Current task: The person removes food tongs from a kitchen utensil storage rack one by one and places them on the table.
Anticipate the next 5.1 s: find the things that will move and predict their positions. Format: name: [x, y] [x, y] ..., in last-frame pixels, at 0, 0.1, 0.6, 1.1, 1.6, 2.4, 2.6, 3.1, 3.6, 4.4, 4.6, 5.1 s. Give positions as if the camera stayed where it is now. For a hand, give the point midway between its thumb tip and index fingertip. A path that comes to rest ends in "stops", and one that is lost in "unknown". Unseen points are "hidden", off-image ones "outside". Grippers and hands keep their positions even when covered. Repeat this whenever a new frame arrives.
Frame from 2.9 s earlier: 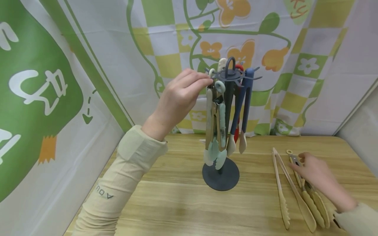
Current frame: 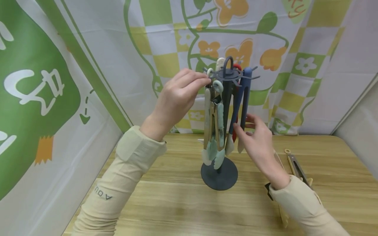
blue tongs with grey tips: [241, 109] [241, 109] [241, 109] [241, 110] [242, 110] [244, 111] [245, 112] [247, 112] [252, 111] [262, 113] [265, 116] [273, 123]
right hand: [234, 118] [233, 118] [230, 120] [229, 120] [229, 126] [234, 130] [234, 131] [237, 130] [240, 128] [249, 131] [253, 134] [261, 139]

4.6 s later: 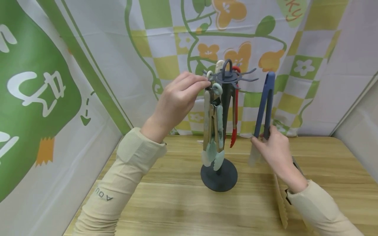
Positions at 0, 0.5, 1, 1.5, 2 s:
blue tongs with grey tips: [263, 117] [272, 124] [280, 128] [287, 133] [294, 136]
right hand: [252, 135] [260, 140] [269, 143] [275, 146] [282, 150]

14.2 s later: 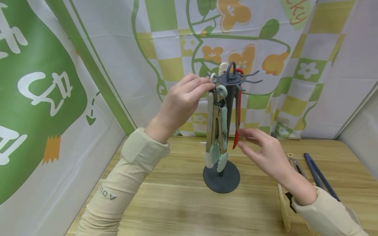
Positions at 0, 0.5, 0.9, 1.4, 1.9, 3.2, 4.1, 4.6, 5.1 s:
mint green and steel tongs: [221, 129] [221, 129] [221, 129] [221, 129] [221, 129] [221, 129] [221, 129] [221, 129] [234, 130]
left hand: [205, 86] [206, 87] [206, 87] [207, 88] [208, 89] [211, 90] [212, 89] [213, 91] [216, 92]
right hand: [233, 137] [231, 138] [231, 139] [229, 140] [229, 141] [227, 140] [227, 139] [224, 139] [220, 138]

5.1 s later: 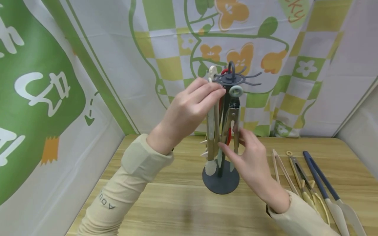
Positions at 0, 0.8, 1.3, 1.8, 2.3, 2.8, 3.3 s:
mint green and steel tongs: [232, 129] [233, 129] [233, 130] [236, 130] [237, 131] [239, 131] [242, 137]
right hand: [219, 137] [219, 139] [220, 138] [224, 143] [226, 145] [227, 145] [230, 150]

